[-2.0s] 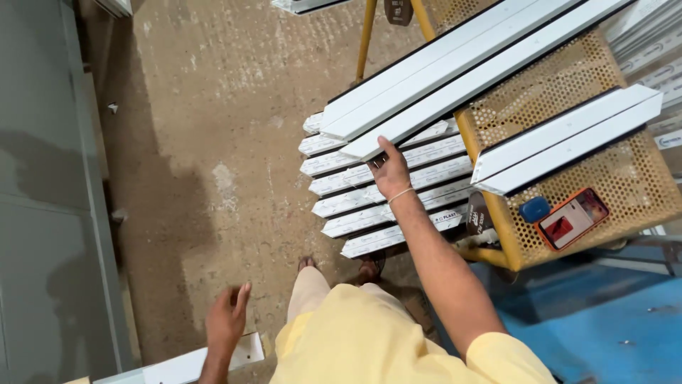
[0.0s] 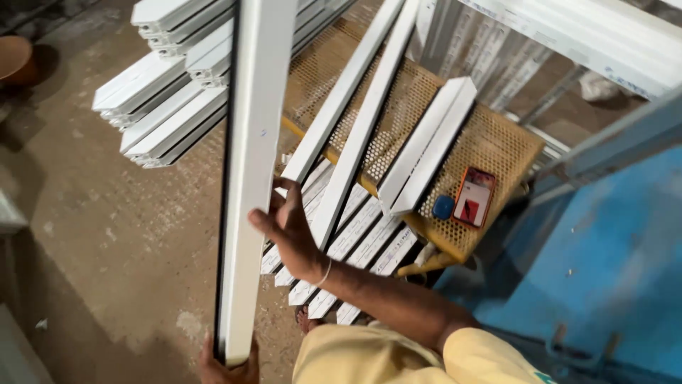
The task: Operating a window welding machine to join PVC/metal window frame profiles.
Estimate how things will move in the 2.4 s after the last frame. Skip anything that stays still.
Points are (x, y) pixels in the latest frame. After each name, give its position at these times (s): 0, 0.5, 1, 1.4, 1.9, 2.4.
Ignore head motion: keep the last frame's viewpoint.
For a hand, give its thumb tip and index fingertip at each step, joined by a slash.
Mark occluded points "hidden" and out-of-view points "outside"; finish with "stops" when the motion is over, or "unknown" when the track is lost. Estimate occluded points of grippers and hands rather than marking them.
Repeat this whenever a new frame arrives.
long white PVC profile with black gasket: (254, 171) (99, 370) outside outside outside outside
right hand: (256, 212)/(270, 185) outside outside outside outside outside

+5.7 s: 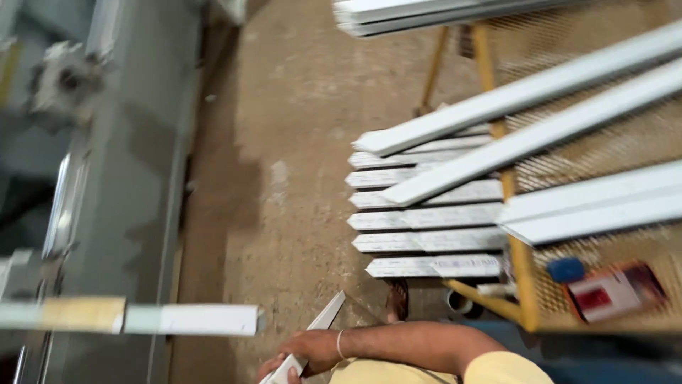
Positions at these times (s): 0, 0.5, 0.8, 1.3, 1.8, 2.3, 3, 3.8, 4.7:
long white PVC profile with black gasket: (307, 343) outside outside (283, 369) outside outside outside outside outside
left hand: (289, 364)/(279, 360) outside outside outside outside outside outside unknown
right hand: (302, 377)/(280, 359) outside outside outside outside outside outside outside outside

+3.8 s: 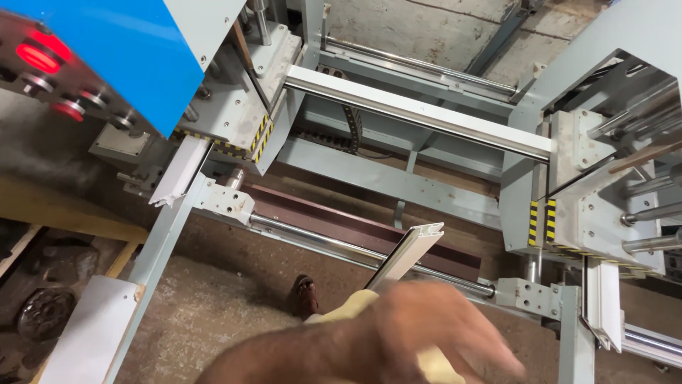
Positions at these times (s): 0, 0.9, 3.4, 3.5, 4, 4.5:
long white PVC profile with black gasket: (405, 256) (423, 262) stops
right hand: (403, 334)/(413, 315) (419, 331)/(426, 325) (406, 316)/(413, 306) (406, 321)/(415, 309) (413, 322)/(420, 313) (408, 330)/(413, 320)

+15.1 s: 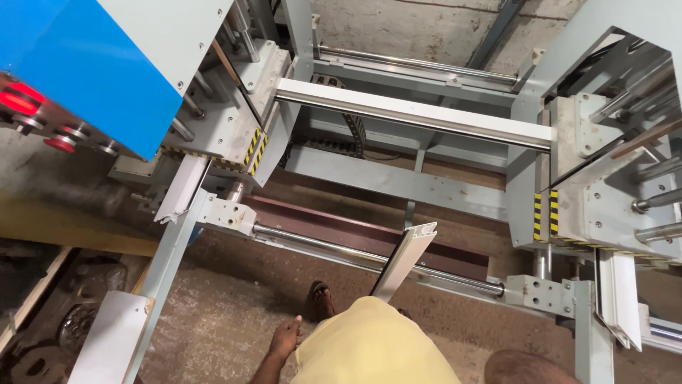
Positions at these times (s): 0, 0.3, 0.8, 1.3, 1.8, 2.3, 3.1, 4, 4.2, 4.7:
long white PVC profile with black gasket: (403, 262) (403, 262) (403, 262) (394, 267) (402, 255) (402, 247) (401, 242) (412, 240) stops
left hand: (300, 315)/(300, 328) (299, 318)/(299, 330) (303, 325)/(302, 335) (308, 321)/(308, 332) (310, 294)/(308, 295) (391, 133)/(386, 104) (392, 122)/(379, 106) (404, 121)/(382, 103) stops

